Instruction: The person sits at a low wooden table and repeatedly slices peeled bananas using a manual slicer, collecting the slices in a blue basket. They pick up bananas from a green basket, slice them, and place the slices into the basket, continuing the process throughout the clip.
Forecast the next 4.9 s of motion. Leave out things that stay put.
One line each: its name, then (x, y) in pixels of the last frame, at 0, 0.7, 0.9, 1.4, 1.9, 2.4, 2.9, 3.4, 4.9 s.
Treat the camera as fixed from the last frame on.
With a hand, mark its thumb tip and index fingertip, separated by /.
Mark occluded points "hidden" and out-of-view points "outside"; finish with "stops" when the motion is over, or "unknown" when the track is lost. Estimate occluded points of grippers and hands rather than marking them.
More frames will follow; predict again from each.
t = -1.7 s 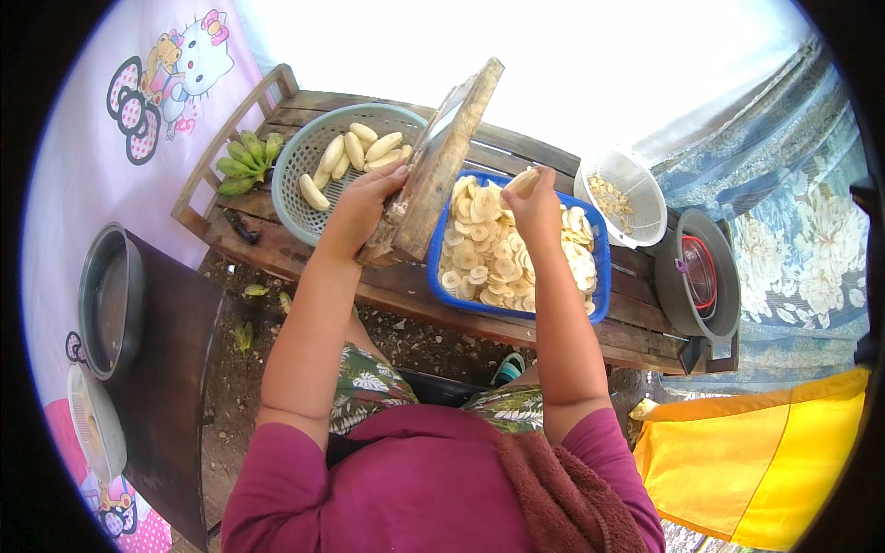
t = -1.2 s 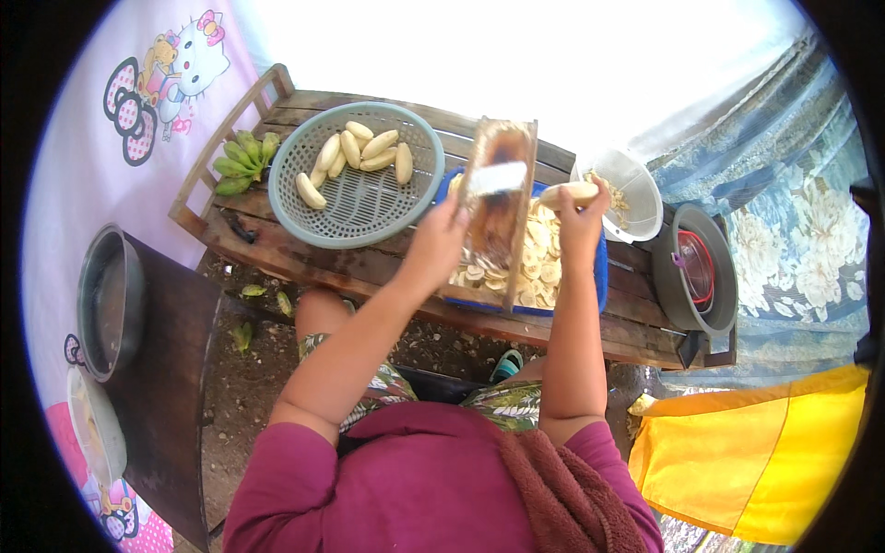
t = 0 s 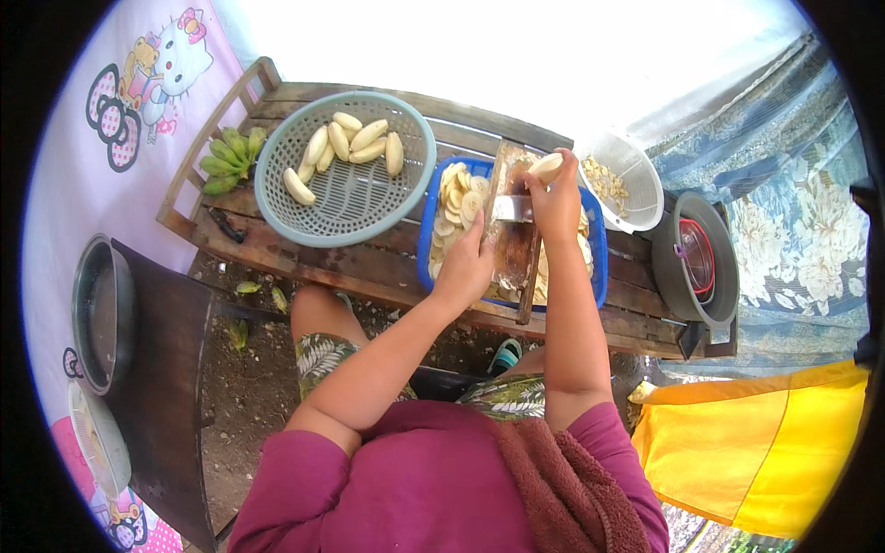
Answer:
peeled banana: (545, 166) (545, 212) (537, 244) (532, 260) (531, 257) (530, 238) (530, 226) (537, 194) (540, 164)
right hand: (527, 183)/(561, 157) (524, 223)/(560, 193) (519, 247)/(553, 218) (516, 264)/(548, 231) (514, 261)/(545, 232) (515, 243)/(545, 213) (514, 237)/(542, 207) (517, 209)/(549, 182) (524, 182)/(550, 157)

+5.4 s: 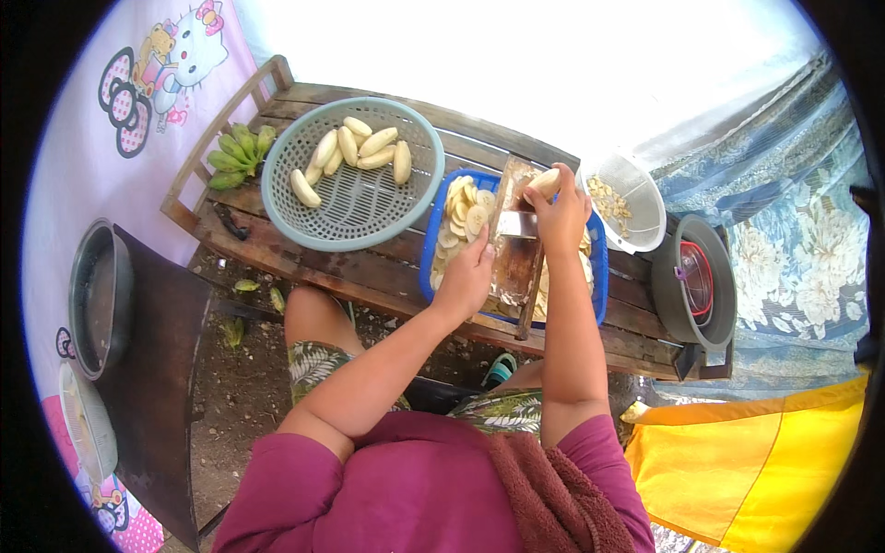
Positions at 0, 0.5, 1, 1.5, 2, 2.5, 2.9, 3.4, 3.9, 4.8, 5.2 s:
peeled banana: (543, 181) (538, 183) (538, 188) (535, 210) (529, 230) (525, 249) (526, 271) (529, 258) (531, 227) (537, 193) (528, 245)
right hand: (526, 198)/(553, 174) (524, 200)/(550, 175) (522, 206)/(548, 180) (521, 224)/(548, 194) (517, 243)/(543, 210) (511, 257)/(539, 222) (511, 280)/(538, 243) (514, 266)/(544, 231) (515, 242)/(542, 208) (522, 213)/(547, 182) (516, 253)/(538, 221)

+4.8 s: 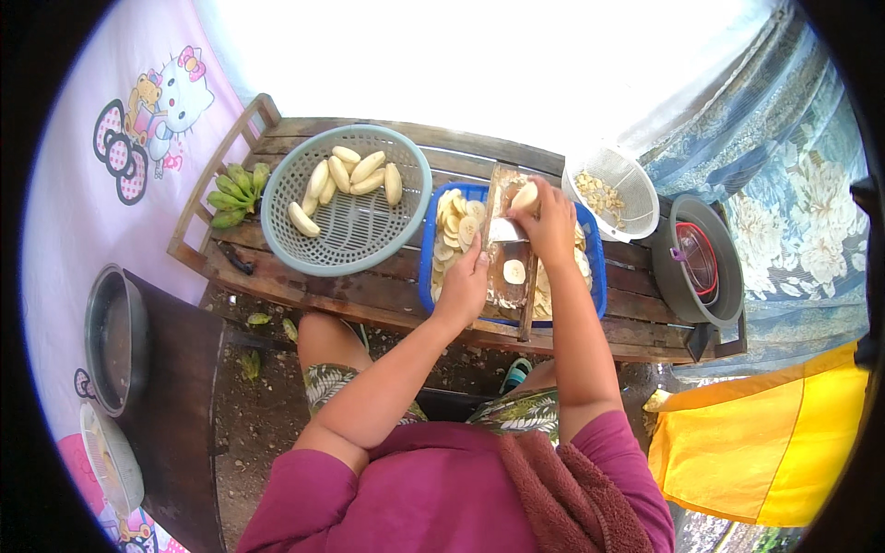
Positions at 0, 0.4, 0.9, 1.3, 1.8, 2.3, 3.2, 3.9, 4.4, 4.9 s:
peeled banana: (524, 196) (521, 248) (521, 256) (528, 200) (527, 194) (526, 191) (520, 270) (548, 271) (521, 258) (519, 270)
left hand: (484, 255)/(476, 234) (485, 256)/(476, 233) (485, 256)/(476, 233) (484, 254)/(475, 232) (484, 256)/(476, 239) (481, 255)/(475, 232) (482, 253)/(473, 232) (499, 309)/(500, 298) (481, 264)/(475, 238) (488, 267)/(473, 236)
right hand: (512, 218)/(532, 184) (511, 257)/(528, 223) (511, 262)/(529, 229) (516, 215)/(536, 188) (514, 210)/(534, 183) (515, 208)/(535, 182) (508, 283)/(525, 253) (534, 273)/(554, 257) (510, 271)/(531, 233) (511, 282)/(528, 246)

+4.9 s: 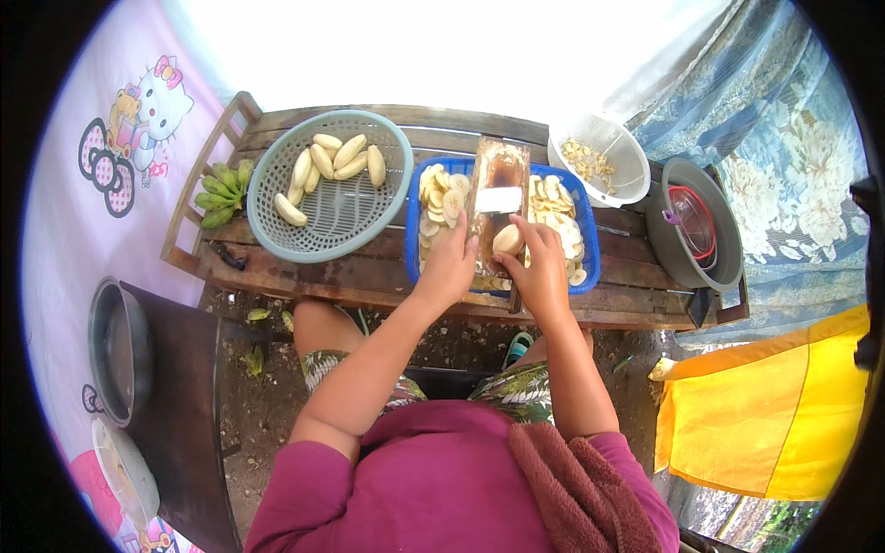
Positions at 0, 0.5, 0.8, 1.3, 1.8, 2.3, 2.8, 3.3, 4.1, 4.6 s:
wooden slicer with metal blade: (496, 221) (495, 222) (495, 226) (542, 234) stops
peeled banana: (507, 241) (503, 228) (511, 175) (553, 228) (550, 198) (555, 188) (557, 186) (552, 189) (544, 272) (543, 272)
left hand: (475, 239)/(459, 210) (469, 243)/(457, 216) (471, 243)/(460, 215) (519, 247)/(510, 221) (515, 248)/(504, 222) (512, 248)/(502, 223) (510, 250)/(501, 225) (510, 247)/(500, 221) (539, 244)/(549, 225) (543, 229)/(547, 222)
right hand: (500, 254)/(515, 216) (499, 236)/(513, 202) (504, 189)/(520, 162) (546, 239)/(564, 212) (543, 214)/(560, 188) (547, 203)/(564, 178) (545, 200)/(564, 177) (543, 204)/(560, 181) (534, 284)/(554, 261) (534, 282)/(555, 257)

